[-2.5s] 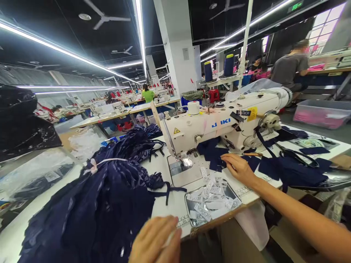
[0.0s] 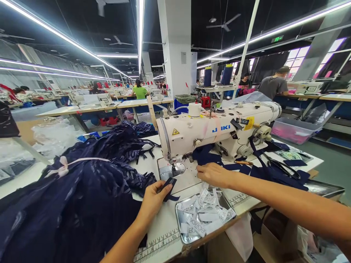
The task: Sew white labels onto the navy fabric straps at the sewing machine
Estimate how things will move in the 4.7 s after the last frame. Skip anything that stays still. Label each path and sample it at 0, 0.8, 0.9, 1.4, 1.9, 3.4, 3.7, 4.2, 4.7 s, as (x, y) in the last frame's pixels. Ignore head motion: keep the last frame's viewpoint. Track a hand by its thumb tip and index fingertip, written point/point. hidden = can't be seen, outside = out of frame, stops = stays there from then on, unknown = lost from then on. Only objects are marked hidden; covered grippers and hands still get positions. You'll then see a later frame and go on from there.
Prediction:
navy fabric strap: (169, 185) (162, 187) (161, 186) (159, 186) (163, 184) (178, 179) stops
white label: (197, 173) (170, 202) (166, 196) (166, 180) (168, 180) (174, 179) stops
left hand: (173, 185)/(172, 189) (171, 186)/(169, 188) (171, 187)/(169, 188) (168, 185)/(169, 185) (169, 187)/(168, 187) (174, 183)/(174, 186) (174, 183)/(176, 183) (175, 182)/(180, 179) (174, 183)/(179, 185)
right hand: (204, 177)/(202, 179) (169, 192)/(172, 191) (166, 187)/(169, 187) (167, 177)/(169, 179) (166, 180)/(169, 175) (183, 176)/(182, 176) (183, 174)/(184, 177) stops

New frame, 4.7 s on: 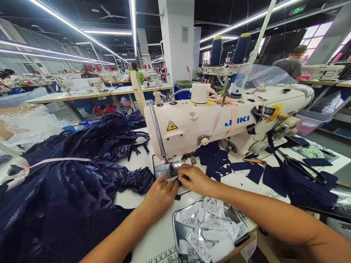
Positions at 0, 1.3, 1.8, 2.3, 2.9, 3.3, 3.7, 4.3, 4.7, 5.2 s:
navy fabric strap: (178, 183) (172, 185) (171, 184) (170, 176) (169, 173) (170, 171) (170, 170) (163, 173) (169, 173) (171, 172)
left hand: (171, 188)/(176, 189) (165, 193)/(176, 184) (166, 192)/(175, 182) (168, 187)/(175, 177) (171, 183)/(174, 173) (171, 180)/(174, 172) (170, 178)/(173, 171) (147, 175)/(158, 173) (167, 176)/(169, 172) (170, 175)/(171, 177)
right hand: (181, 177)/(182, 183) (185, 185)/(177, 184) (185, 186)/(178, 184) (184, 178)/(178, 178) (185, 173)/(174, 172) (185, 171)/(174, 170) (184, 169)/(172, 168) (180, 181)/(176, 176) (179, 177)/(173, 175) (181, 174)/(175, 177)

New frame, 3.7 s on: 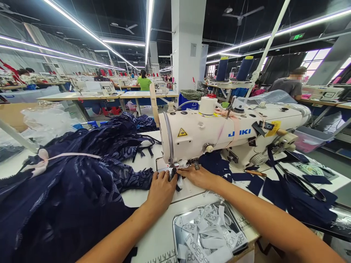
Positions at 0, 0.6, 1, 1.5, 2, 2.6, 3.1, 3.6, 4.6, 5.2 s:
navy fabric strap: (173, 174) (166, 176) (172, 177) (174, 176) (173, 176) (174, 174) (174, 174) (171, 172) (169, 169) (168, 169)
left hand: (173, 182)/(176, 175) (152, 176)/(161, 175) (170, 180)/(173, 176) (173, 179)/(174, 181) (168, 179)/(173, 179) (169, 183)/(177, 182) (163, 187)/(175, 179) (165, 179)/(169, 176) (164, 175)/(168, 172) (165, 175)/(169, 171)
right hand: (187, 174)/(175, 172) (182, 185)/(178, 180) (182, 181)/(175, 179) (184, 179)/(177, 181) (185, 181)/(178, 181) (185, 181)/(178, 180) (183, 180)/(177, 178) (182, 175)/(178, 170) (190, 185)/(188, 187) (186, 185)/(186, 188)

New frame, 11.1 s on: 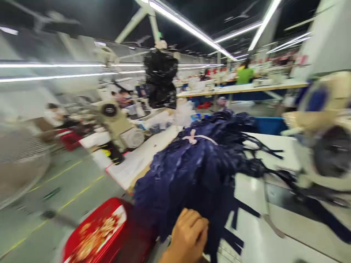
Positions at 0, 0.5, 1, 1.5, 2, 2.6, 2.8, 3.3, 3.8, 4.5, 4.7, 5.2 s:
navy fabric strap: (245, 207) (245, 207) (245, 207) (314, 213) (298, 211) (295, 205) (293, 202) (291, 209) (290, 216) (293, 208) (291, 209) (289, 212)
white label: hidden outside outside outside outside (314, 219) (313, 207) (309, 211) (307, 227) hidden hidden hidden
small navy fabric scrap: (328, 219) (328, 219) (328, 219) (328, 219) (328, 219) (328, 219) (328, 219) (328, 219) (328, 219) (328, 219) (336, 214) (312, 216)
left hand: (204, 226)/(210, 227) (221, 211)/(230, 209) (243, 195)/(242, 200) (336, 215)/(329, 218) (345, 229)/(320, 224) (339, 225)/(327, 223) (343, 225)/(324, 218) (337, 230)/(317, 225) (331, 241)/(313, 235) (306, 212)/(299, 214) (300, 213)/(292, 215) (294, 214)/(286, 217)

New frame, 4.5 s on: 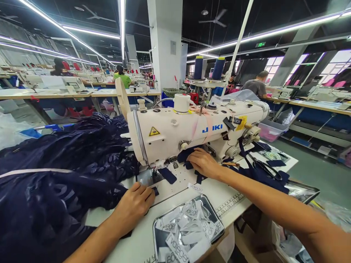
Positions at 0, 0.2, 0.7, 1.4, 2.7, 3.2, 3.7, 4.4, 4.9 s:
navy fabric strap: (154, 191) (154, 193) (153, 197) (156, 193) (157, 186) (156, 179) (156, 176) (153, 179) (153, 179)
small navy fabric scrap: (167, 175) (169, 177) (163, 188) (163, 187) hidden hidden hidden hidden hidden
left hand: (150, 194)/(153, 197) (149, 198)/(150, 201) (146, 202)/(146, 208) (148, 200)/(151, 198) (154, 199)/(159, 199) (155, 193)/(160, 193) (156, 188)/(161, 189) (144, 189)/(156, 188) (142, 204)/(155, 186)
right hand: (191, 163)/(186, 165) (175, 175)/(168, 178) (161, 191)/(162, 185) (160, 189)/(162, 193) (168, 186)/(162, 187) (168, 181)/(160, 180) (168, 178)/(159, 176) (165, 187)/(159, 182) (164, 186)/(156, 185)

